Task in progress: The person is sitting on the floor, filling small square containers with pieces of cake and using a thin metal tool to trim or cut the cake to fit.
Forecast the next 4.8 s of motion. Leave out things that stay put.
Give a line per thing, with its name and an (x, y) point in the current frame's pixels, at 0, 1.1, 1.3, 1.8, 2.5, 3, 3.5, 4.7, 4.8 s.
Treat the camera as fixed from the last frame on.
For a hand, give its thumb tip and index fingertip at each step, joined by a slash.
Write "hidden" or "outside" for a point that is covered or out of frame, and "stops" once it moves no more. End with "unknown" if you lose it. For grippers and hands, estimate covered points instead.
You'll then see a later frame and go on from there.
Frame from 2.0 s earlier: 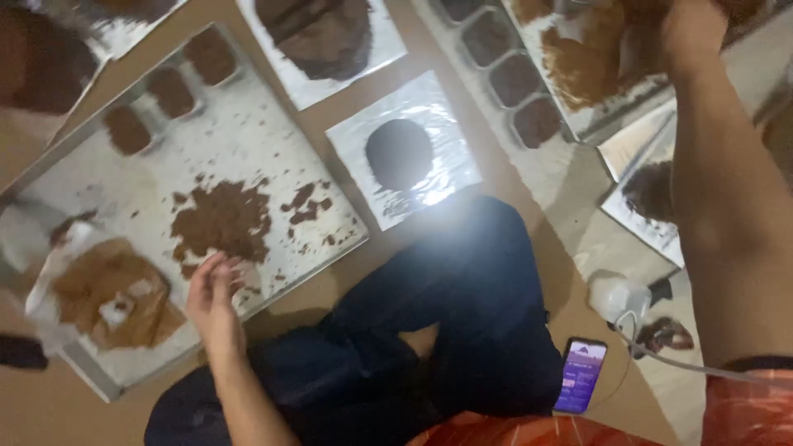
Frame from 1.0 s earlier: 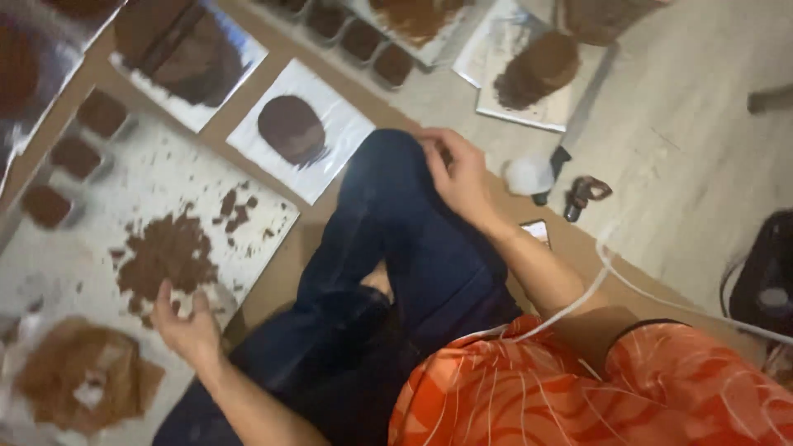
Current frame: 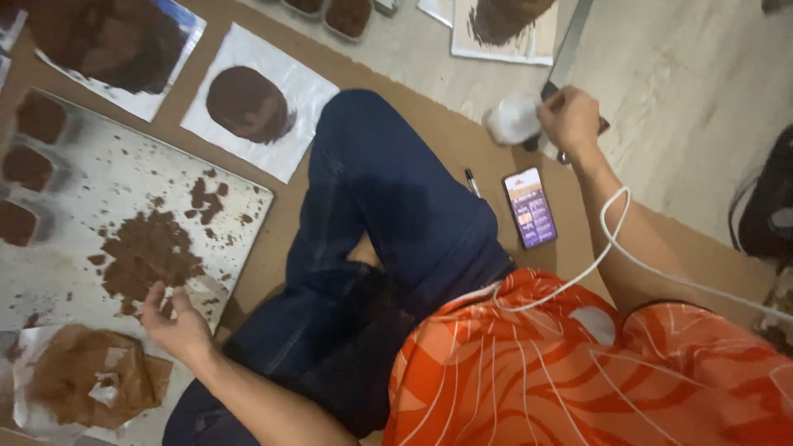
small clear square plastic container: (515, 120) outside outside (28, 354) (78, 326) (70, 315) (72, 311) (81, 306) (79, 306)
pile of chocolate cake pieces: (149, 256) (149, 256) (128, 274) (156, 263) outside outside stops
left hand: (177, 294)/(163, 285) outside outside outside (3, 354)/(50, 315) (12, 330)/(40, 314) outside/(46, 304) (37, 309)/(54, 293) (29, 314)/(55, 296)
right hand: (545, 112)/(549, 112) (141, 274)/(118, 241) (102, 296)/(74, 253) (166, 283)/(140, 276) (29, 369)/(7, 365) (165, 231)/(177, 203) (155, 271)/(138, 267) (41, 318)/(15, 306) (56, 303)/(41, 292)

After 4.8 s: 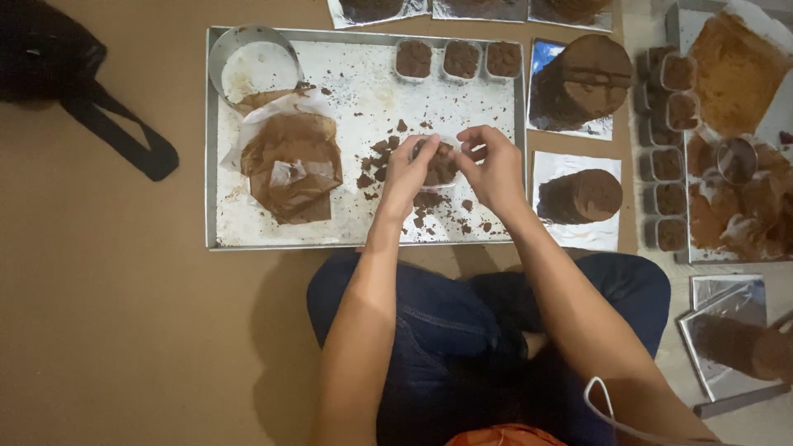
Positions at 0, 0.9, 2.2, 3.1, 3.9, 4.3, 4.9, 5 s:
small clear square plastic container: (435, 162) (407, 142) (435, 140) (426, 146) (435, 144) (428, 144) (412, 132) (411, 132)
left hand: (435, 137)/(437, 143) (380, 121)/(392, 121) (443, 152)/(429, 114) (433, 134)/(426, 121) (424, 125)/(438, 117) (430, 129)/(421, 113) (379, 109)/(399, 106) (378, 108)/(402, 106)
right hand: (453, 152)/(461, 141) (441, 204)/(455, 197) (446, 136)/(442, 124) (451, 139)/(451, 141) (452, 154)/(458, 138) (444, 154)/(453, 139) (444, 209)/(445, 207) (452, 185)/(452, 184)

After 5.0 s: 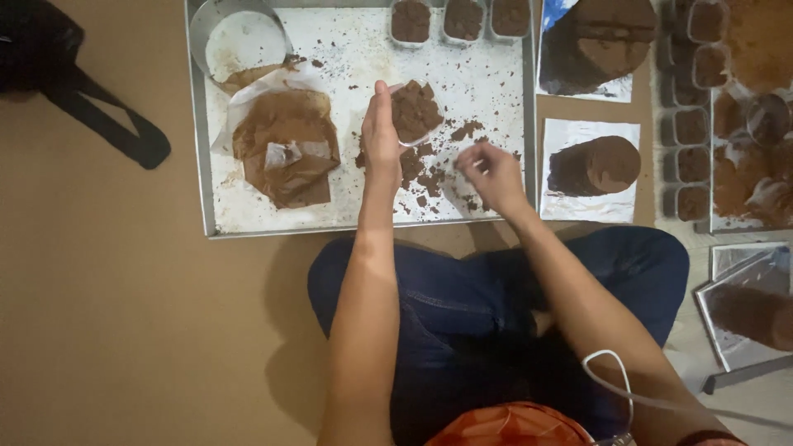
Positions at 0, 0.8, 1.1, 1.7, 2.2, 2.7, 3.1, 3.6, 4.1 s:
small clear square plastic container: (414, 113) (431, 131) (441, 133) (438, 137) (449, 132) (451, 134) (458, 147) (444, 134) (440, 174)
left hand: (377, 88)/(403, 83) (420, 99)/(432, 97) (436, 111)/(440, 103) (454, 126)/(445, 112) (463, 141)/(448, 102) (444, 133)/(443, 102) (454, 131)/(455, 109) (453, 144)/(428, 109) (436, 145)/(425, 142)
right hand: (460, 166)/(460, 165) (460, 110)/(450, 104) (472, 116)/(471, 115) (453, 123)/(458, 119) (467, 127)/(469, 116) (458, 151)/(470, 124) (468, 122)/(473, 117) (504, 216)/(502, 191) (560, 276)/(555, 242)

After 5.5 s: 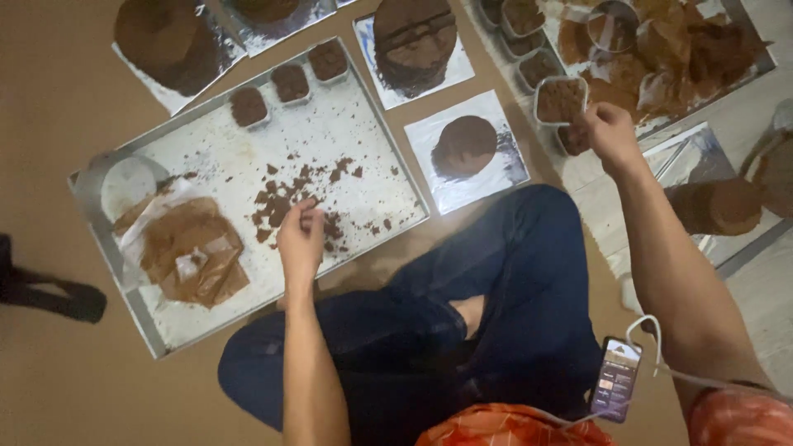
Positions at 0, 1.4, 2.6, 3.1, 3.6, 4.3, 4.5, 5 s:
small clear square plastic container: (560, 102) (556, 57) stops
small clear square plastic container: (633, 295) hidden (649, 328) (641, 319) (638, 318) (654, 233) (536, 227) (366, 238)
left hand: (319, 214)/(314, 205) (295, 238)/(281, 217) (313, 236)/(307, 225) (323, 242)/(317, 230) (321, 242)/(316, 229) (290, 242)/(280, 227) (262, 245)/(252, 231) (343, 233)/(343, 218)
right hand: (578, 113)/(572, 126) (549, 209)/(546, 201) (656, 339)/(667, 340) (660, 344)/(658, 337) (664, 341)/(664, 340) (648, 266)/(650, 263) (540, 267)/(535, 255) (371, 274)/(358, 275)

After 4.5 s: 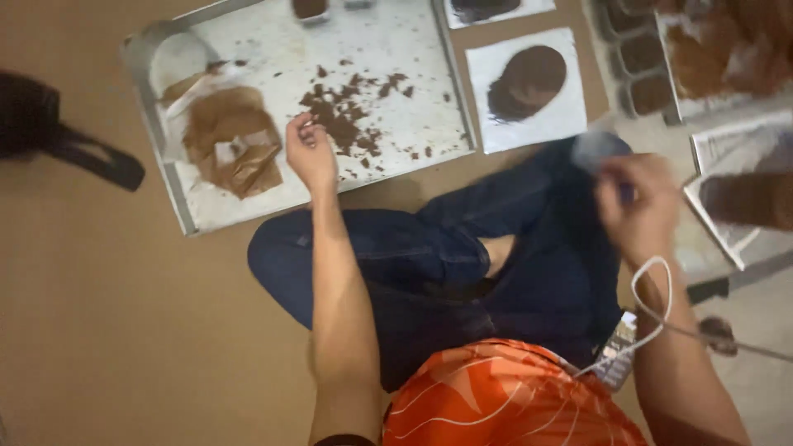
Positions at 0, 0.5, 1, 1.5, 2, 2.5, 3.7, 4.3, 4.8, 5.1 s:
small clear square plastic container: (601, 154) (406, 150) (231, 40) (186, 17) (250, 39) (327, 60) (302, 43) (328, 46) stops
pile of chocolate cake pieces: (341, 118) (341, 118) (341, 118) (327, 110) (371, 131) (405, 117) (369, 116) (286, 101) stops
left hand: (317, 133)/(309, 116) (402, 130)/(399, 122) (210, 37)/(201, 16) (146, 16)/(170, 6) (212, 10)/(235, 18) (291, 28)/(319, 39) (283, 20)/(297, 20) (327, 40)/(320, 27) (292, 6)/(326, 27) (314, 9)/(332, 25)
right hand: (606, 182)/(605, 168) (429, 167)/(416, 166) (385, 98)/(394, 69) (274, 105)/(262, 64) (338, 154)/(336, 126) (401, 105)/(391, 87) (407, 127)/(423, 106) (375, 84)/(373, 74) (342, 33)/(337, 13) (334, 38)/(326, 30)

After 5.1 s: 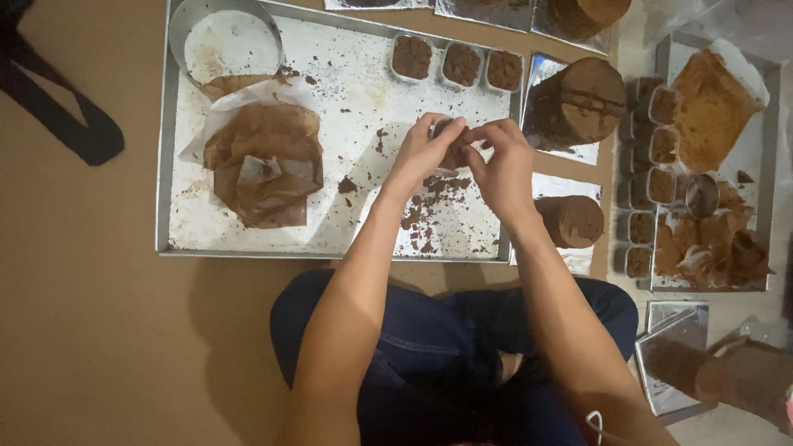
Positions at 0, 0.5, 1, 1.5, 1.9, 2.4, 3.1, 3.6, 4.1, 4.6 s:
small clear square plastic container: (449, 146) (439, 135) (442, 127) (460, 132) (454, 135) (434, 118) (429, 128) (451, 148) stops
left hand: (468, 115)/(456, 123) (459, 119)/(441, 113) (431, 102)/(440, 100) (459, 125)/(459, 102) (436, 98)/(459, 102) (424, 102)/(430, 87) (407, 89)/(429, 100) (446, 102)/(459, 122) (459, 130)/(456, 127) (462, 117)/(457, 126)
right hand: (469, 148)/(468, 138) (485, 144)/(476, 137) (445, 202)/(441, 192) (486, 137)/(491, 119) (461, 137)/(472, 124) (471, 174)/(469, 156) (447, 196)/(447, 184) (469, 134)/(473, 122) (478, 141)/(486, 131) (473, 140)/(482, 138)

